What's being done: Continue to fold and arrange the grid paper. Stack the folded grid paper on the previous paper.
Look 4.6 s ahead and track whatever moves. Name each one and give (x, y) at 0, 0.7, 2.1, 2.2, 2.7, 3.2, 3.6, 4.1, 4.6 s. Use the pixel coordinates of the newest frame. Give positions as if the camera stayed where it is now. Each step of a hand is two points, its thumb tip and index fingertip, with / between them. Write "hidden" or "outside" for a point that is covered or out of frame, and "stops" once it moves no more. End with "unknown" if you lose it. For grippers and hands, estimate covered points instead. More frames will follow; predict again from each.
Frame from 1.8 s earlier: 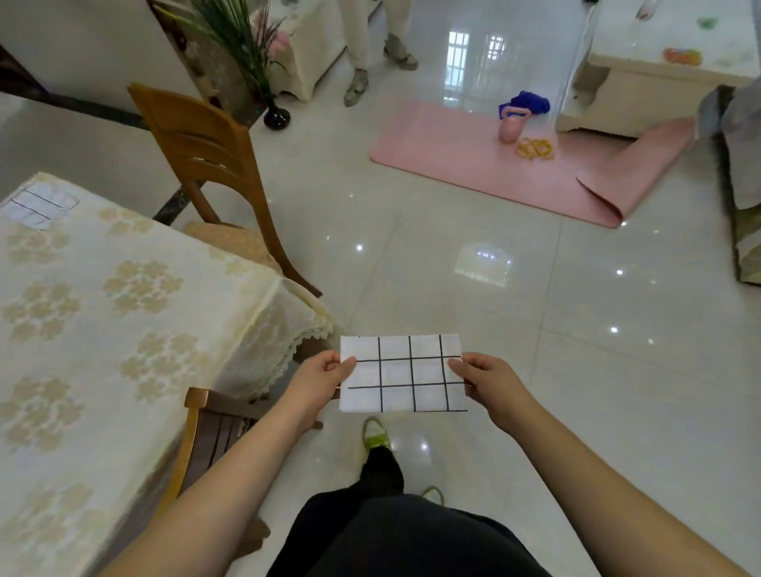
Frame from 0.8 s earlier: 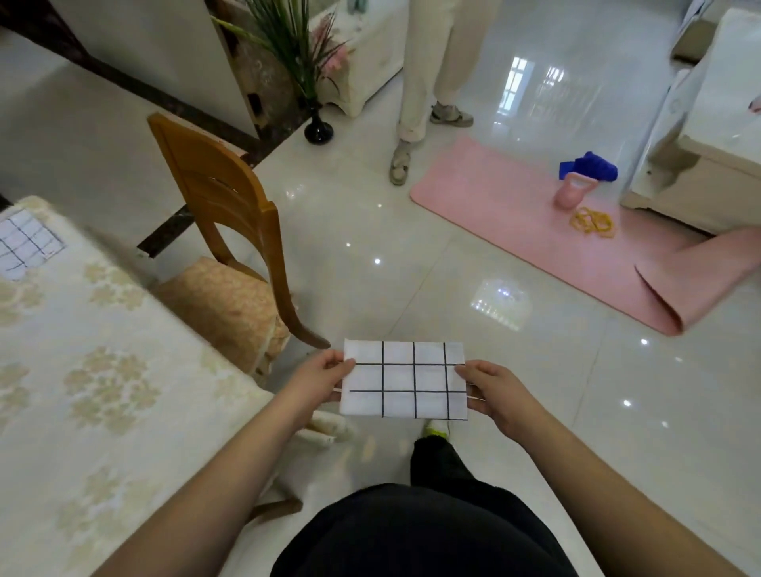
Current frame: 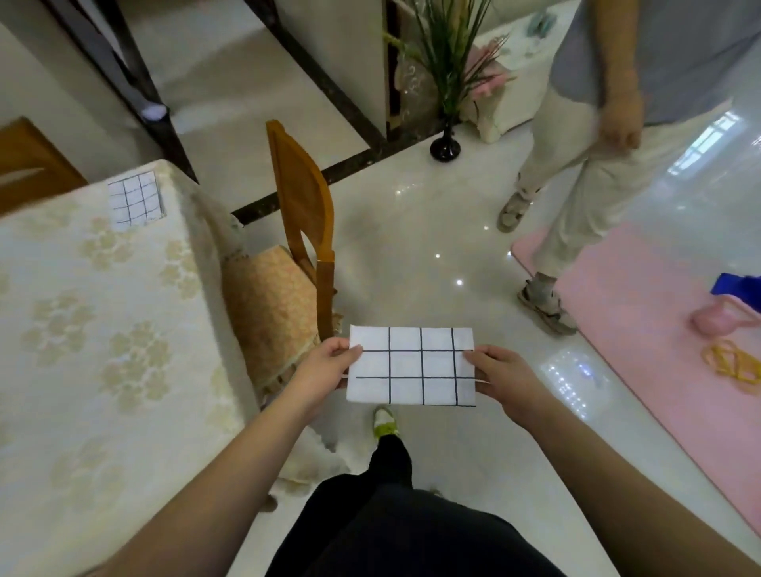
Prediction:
small folded white grid paper: (411, 365) (406, 209) (314, 87) (302, 84) (267, 77) (229, 72) (194, 105) (156, 131) (145, 154)
left hand: (359, 347)/(359, 355) (360, 186)/(362, 193) (277, 79)/(281, 87) (265, 76)/(269, 83) (236, 75)/(240, 79) (204, 73)/(211, 79) (175, 108)/(183, 118) (139, 137)/(149, 142) (126, 166)/(136, 167)
right hand: (465, 354)/(459, 359) (453, 197)/(454, 201) (335, 59)/(333, 67) (323, 56)/(322, 63) (277, 51)/(278, 56) (230, 49)/(231, 50) (184, 78)/(191, 86) (141, 110)/(147, 111) (128, 135)/(130, 130)

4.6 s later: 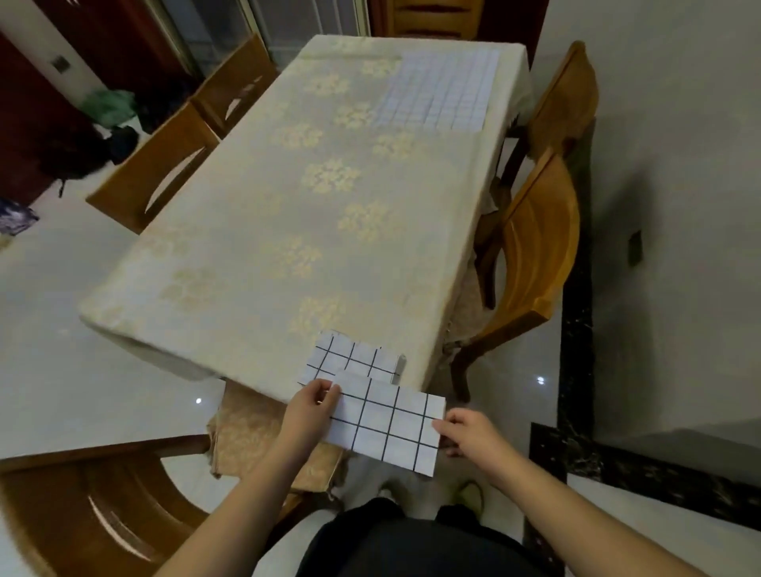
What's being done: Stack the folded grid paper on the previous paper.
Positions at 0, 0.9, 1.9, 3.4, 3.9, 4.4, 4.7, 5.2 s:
small folded white grid paper: (384, 422) (353, 372) (356, 372) (358, 364) stops
left hand: (337, 384)/(339, 394) (320, 341)/(314, 341) (343, 371)/(352, 345) (329, 366)/(330, 359) (342, 430)/(338, 414) (277, 521)/(272, 499) outside outside
right hand: (433, 423)/(434, 431) (391, 375)/(396, 376) (353, 372)/(375, 352) (378, 382)/(385, 361) (378, 425)/(382, 401) (315, 506)/(323, 483) outside/(250, 555) outside

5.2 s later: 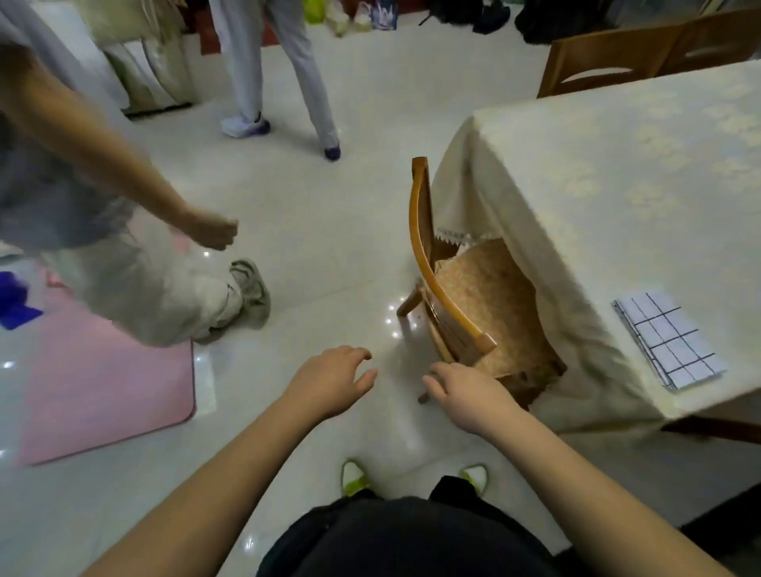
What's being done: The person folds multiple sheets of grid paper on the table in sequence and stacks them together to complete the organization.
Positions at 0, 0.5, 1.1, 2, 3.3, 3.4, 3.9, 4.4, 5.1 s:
left hand: (376, 368)/(370, 353) (338, 336)/(333, 322) (320, 244)/(316, 238) (318, 128)/(323, 123) outside/(422, 7) outside/(438, 2) outside outside outside
right hand: (424, 376)/(432, 378) (369, 331)/(377, 322) (346, 241)/(352, 236) (332, 123)/(345, 121) (431, 1)/(445, 6) outside/(458, 4) outside/(518, 6) outside outside

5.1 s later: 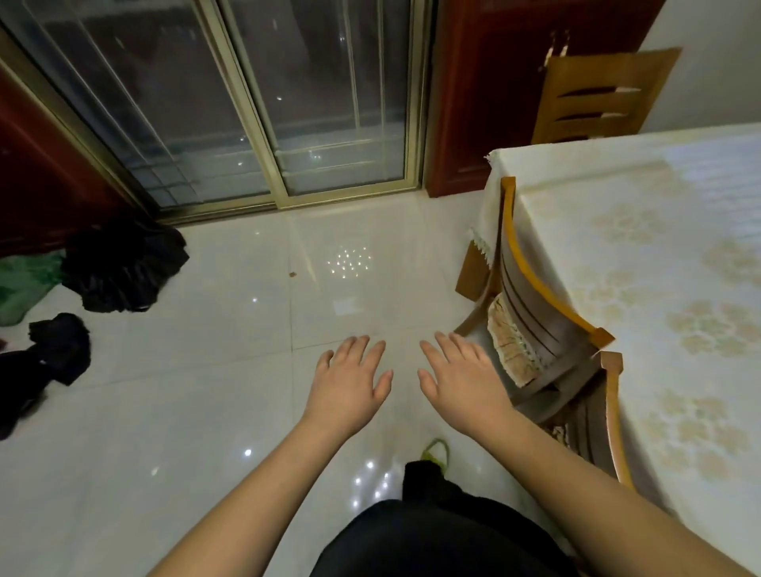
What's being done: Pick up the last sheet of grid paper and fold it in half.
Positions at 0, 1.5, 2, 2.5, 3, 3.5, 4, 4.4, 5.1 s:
large white grid paper sheet: (722, 184) (722, 184) (722, 184) (722, 184) (722, 184) outside (758, 170) (712, 176) (624, 182)
left hand: (389, 371)/(376, 348) (475, 176)/(485, 175) (575, 162)/(593, 157) (618, 150)/(633, 146) (638, 136)/(652, 136) (658, 165)/(672, 167) (662, 177)/(680, 173) (613, 177)/(628, 184) (533, 175)/(541, 183)
right hand: (423, 371)/(430, 352) (505, 174)/(520, 188) (595, 169)/(611, 179) (628, 159)/(642, 174) (643, 131)/(655, 150) (643, 157)/(648, 173) (652, 163)/(664, 176) (620, 193)/(657, 189) (581, 209)/(587, 210)

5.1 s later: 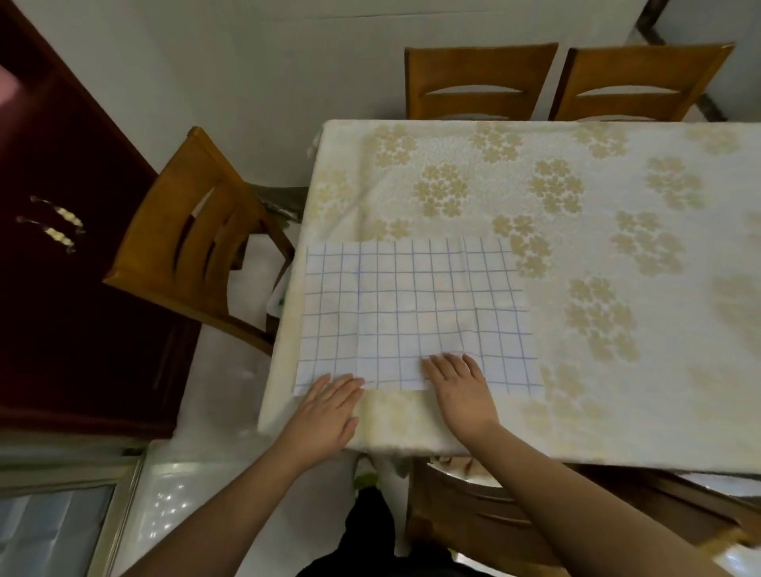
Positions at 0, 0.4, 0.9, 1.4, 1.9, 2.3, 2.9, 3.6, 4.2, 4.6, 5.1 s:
large white grid paper sheet: (414, 312) (417, 326) (416, 328) (417, 328) (416, 329) (414, 330) (425, 328) (446, 326) (432, 327) (466, 326) (465, 335)
left hand: (354, 420)/(355, 400) (370, 442)/(371, 413) (372, 400)/(375, 371) (315, 355)/(311, 337) (313, 336)/(302, 342) (314, 321)/(303, 326) (342, 289)/(340, 297) (403, 263)/(395, 282) (402, 253)/(404, 270) (488, 262)/(490, 272) (458, 296)/(466, 301)
right hand: (443, 386)/(432, 368) (493, 433)/(485, 416) (462, 402)/(458, 386) (421, 377)/(421, 351) (423, 379)/(425, 352) (452, 351)/(452, 324) (458, 347)/(454, 324) (441, 337)/(431, 308) (435, 324)/(430, 310) (515, 313)/(500, 309) (529, 316)/(523, 312)

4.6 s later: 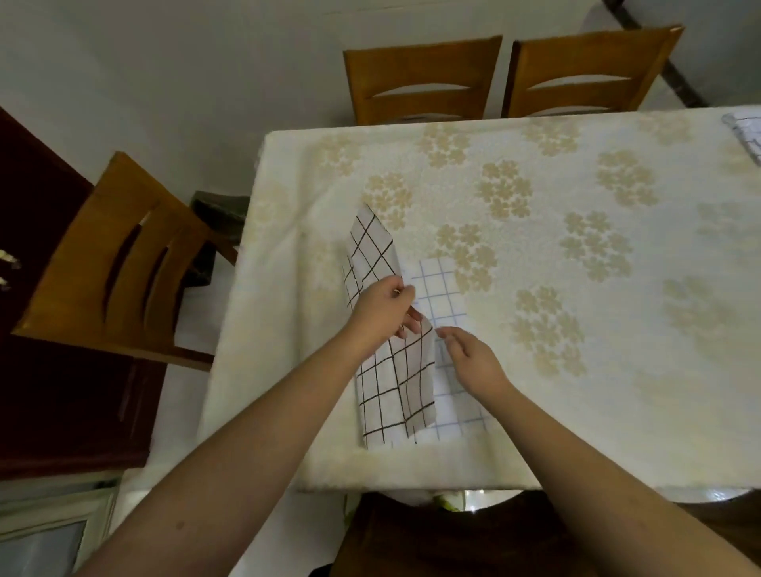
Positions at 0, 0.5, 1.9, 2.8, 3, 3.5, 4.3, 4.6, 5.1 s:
large white grid paper sheet: (408, 349) (413, 355) (418, 348) (418, 349) (416, 350) (412, 348) (406, 340) (403, 328) (403, 296)
left hand: (410, 290)/(411, 302) (389, 323)/(398, 328) (379, 371)/(376, 336) (352, 349)/(346, 354) (358, 348)/(351, 349) (356, 345)/(346, 336) (347, 340)/(348, 323) (340, 318)/(341, 307) (322, 291)/(329, 281)
right hand: (449, 337)/(437, 332) (467, 338)/(463, 332) (463, 343)/(466, 321) (475, 333)/(480, 328) (464, 332)/(472, 334) (460, 327)/(471, 324) (462, 327)/(463, 317) (467, 312)/(466, 299) (478, 299)/(476, 291)

